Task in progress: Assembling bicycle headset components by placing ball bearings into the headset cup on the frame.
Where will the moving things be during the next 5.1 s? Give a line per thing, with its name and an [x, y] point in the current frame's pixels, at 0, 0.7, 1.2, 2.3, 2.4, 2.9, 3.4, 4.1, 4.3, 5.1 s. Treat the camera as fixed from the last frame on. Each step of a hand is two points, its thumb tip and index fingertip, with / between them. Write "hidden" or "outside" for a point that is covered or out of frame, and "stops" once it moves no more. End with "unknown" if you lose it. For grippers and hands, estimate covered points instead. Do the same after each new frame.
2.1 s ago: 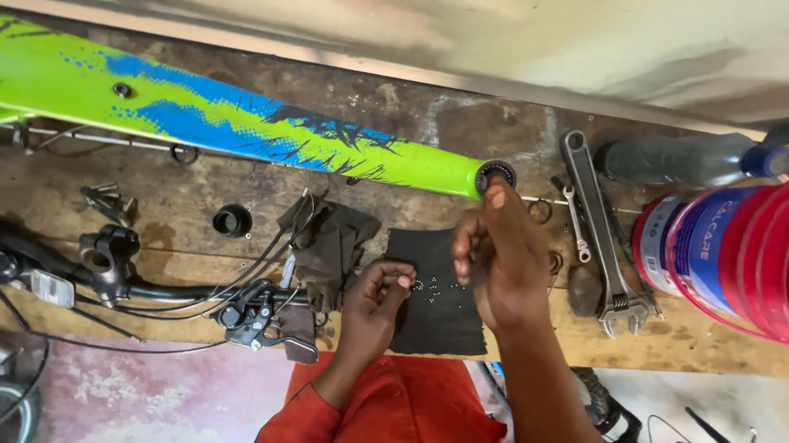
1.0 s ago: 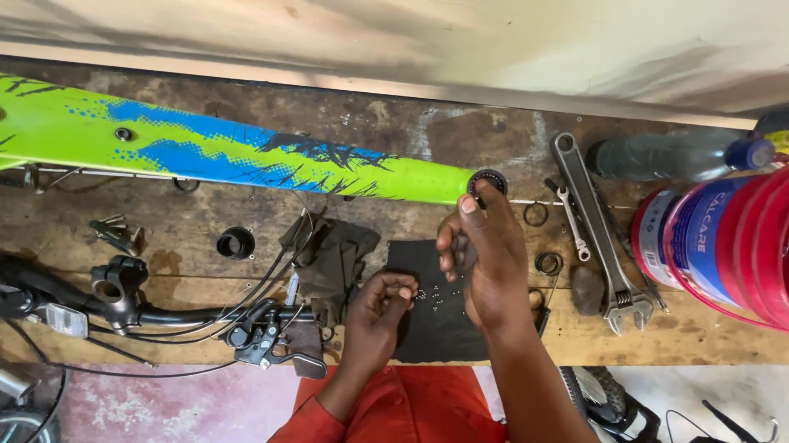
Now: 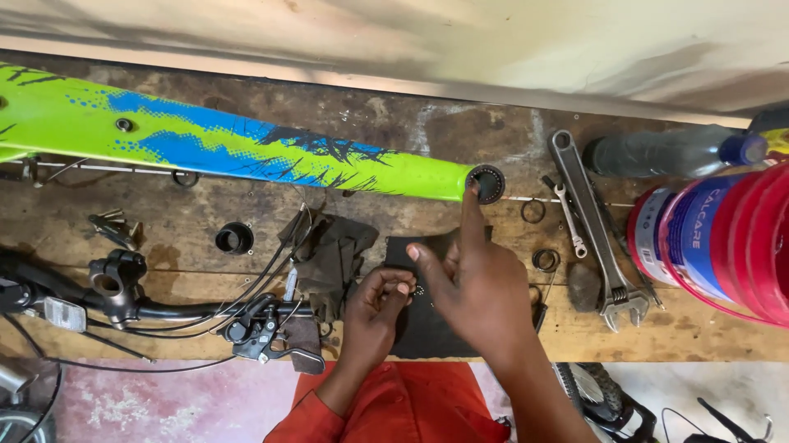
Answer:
left hand: [404, 285]/[412, 279] [403, 283]/[409, 276] [482, 289]/[482, 269] [455, 283]/[454, 266] [458, 285]/[455, 266] [439, 281]/[439, 263] [438, 274]/[440, 258] [416, 273]/[413, 251] [427, 266]/[412, 226] [403, 243]/[385, 189]
right hand: [416, 252]/[470, 184] [470, 297]/[485, 251] [590, 330]/[608, 275] outside/[771, 217] [788, 236]/[772, 244] outside outside/[785, 313] [682, 349]/[654, 302] [572, 302]/[552, 240] [510, 201]/[493, 171]

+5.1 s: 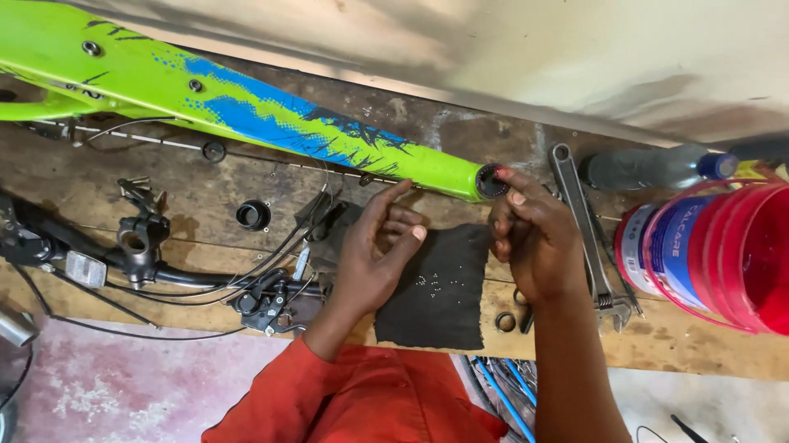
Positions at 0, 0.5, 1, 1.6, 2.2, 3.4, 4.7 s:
left hand: [421, 228]/[406, 180] [412, 229]/[399, 179] [414, 230]/[399, 179] [441, 229]/[428, 176] [451, 223]/[430, 169] [446, 218]/[429, 162] [440, 221]/[431, 162]
right hand: [518, 199]/[503, 173] [499, 198]/[488, 174] [521, 232]/[505, 193] [532, 189]/[504, 164] [539, 194]/[496, 169] [524, 228]/[507, 186] [488, 237]/[504, 187]

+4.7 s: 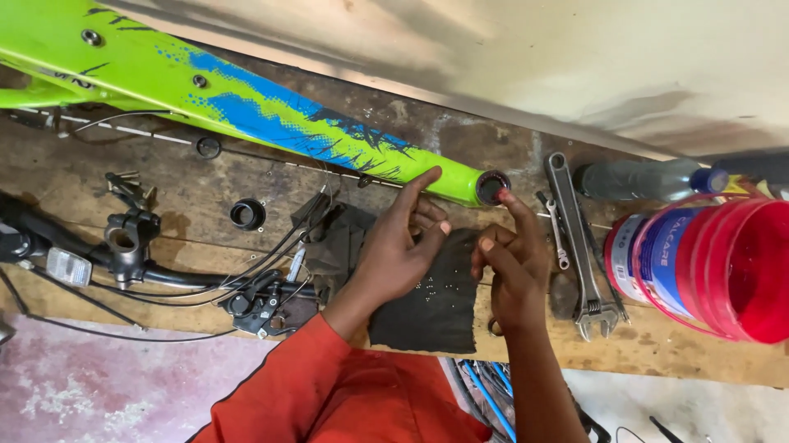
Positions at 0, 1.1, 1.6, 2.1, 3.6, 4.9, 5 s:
left hand: [443, 226]/[435, 168] [431, 218]/[437, 174] stops
right hand: [489, 243]/[506, 194] [484, 235]/[525, 180] [482, 232]/[509, 173] [461, 235]/[482, 179] [484, 205]/[544, 146] [434, 238]/[494, 173] [428, 243]/[486, 176]

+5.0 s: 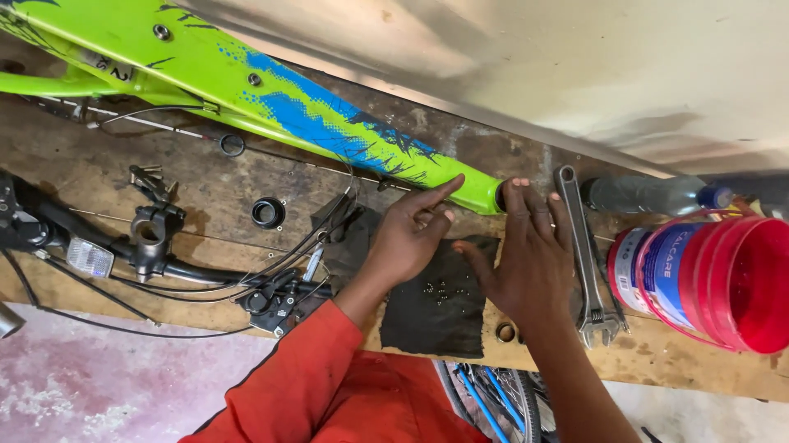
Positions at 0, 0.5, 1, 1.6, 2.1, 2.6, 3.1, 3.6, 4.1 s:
right hand: [451, 244]/[512, 181] [504, 262]/[537, 202] [548, 247]/[522, 182] [566, 227]/[535, 183] [545, 244]/[513, 194] [560, 224]/[533, 186] [545, 248]/[534, 214] [513, 285]/[532, 224] [481, 301]/[514, 237]

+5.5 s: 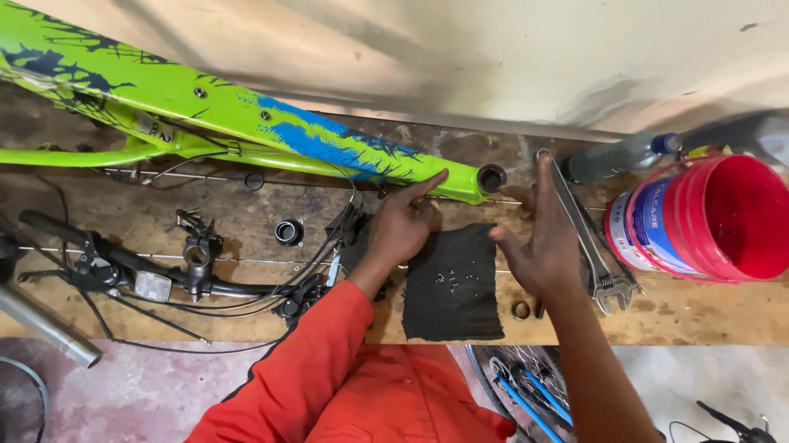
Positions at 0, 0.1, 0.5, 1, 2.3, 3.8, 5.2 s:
dark olive crumpled rag: [355, 242] [355, 242] [355, 242] [355, 242] [370, 239] [482, 274] [454, 271]
left hand: [430, 205]/[442, 171] [434, 206]/[444, 171] [426, 203]/[438, 171] [428, 208]/[441, 174] [367, 229]/[370, 219] [524, 288]/[502, 253] [493, 258]/[473, 250]
right hand: [487, 234]/[548, 161] [472, 241]/[519, 159] [477, 251]/[485, 183] [491, 234]/[501, 188] [349, 306]/[346, 257] [489, 408]/[499, 287] [513, 309]/[515, 286]

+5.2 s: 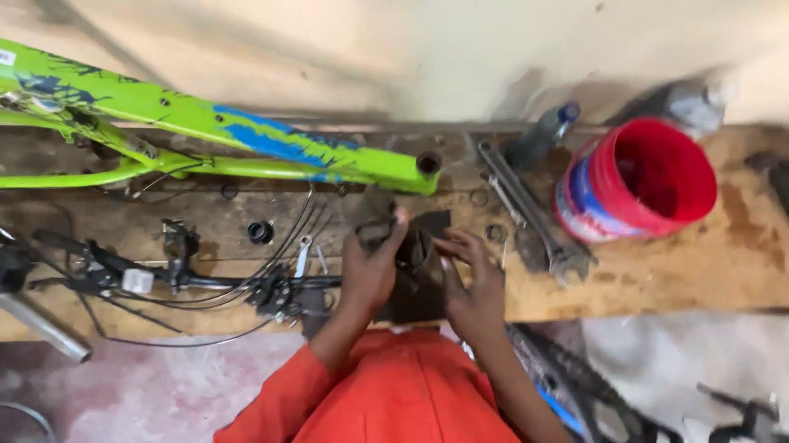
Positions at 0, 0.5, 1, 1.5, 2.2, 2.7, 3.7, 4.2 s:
dark olive crumpled rag: [392, 236] [372, 231] [376, 242] [462, 254] [467, 266] [433, 256] [506, 303] [541, 254]
left hand: [407, 207]/[404, 213] [371, 196]/[378, 199] [372, 213]/[404, 219] [442, 283]/[476, 297] [501, 273]/[492, 227] [440, 225]/[439, 222] [475, 294]/[481, 287] [447, 271]/[450, 270]
right hand: [444, 262]/[440, 238] [443, 342]/[401, 222] [480, 283]/[442, 217] [472, 237]/[471, 236] [505, 256]/[470, 222] [448, 277]/[458, 252] [517, 279]/[510, 280] [520, 269]/[572, 256]

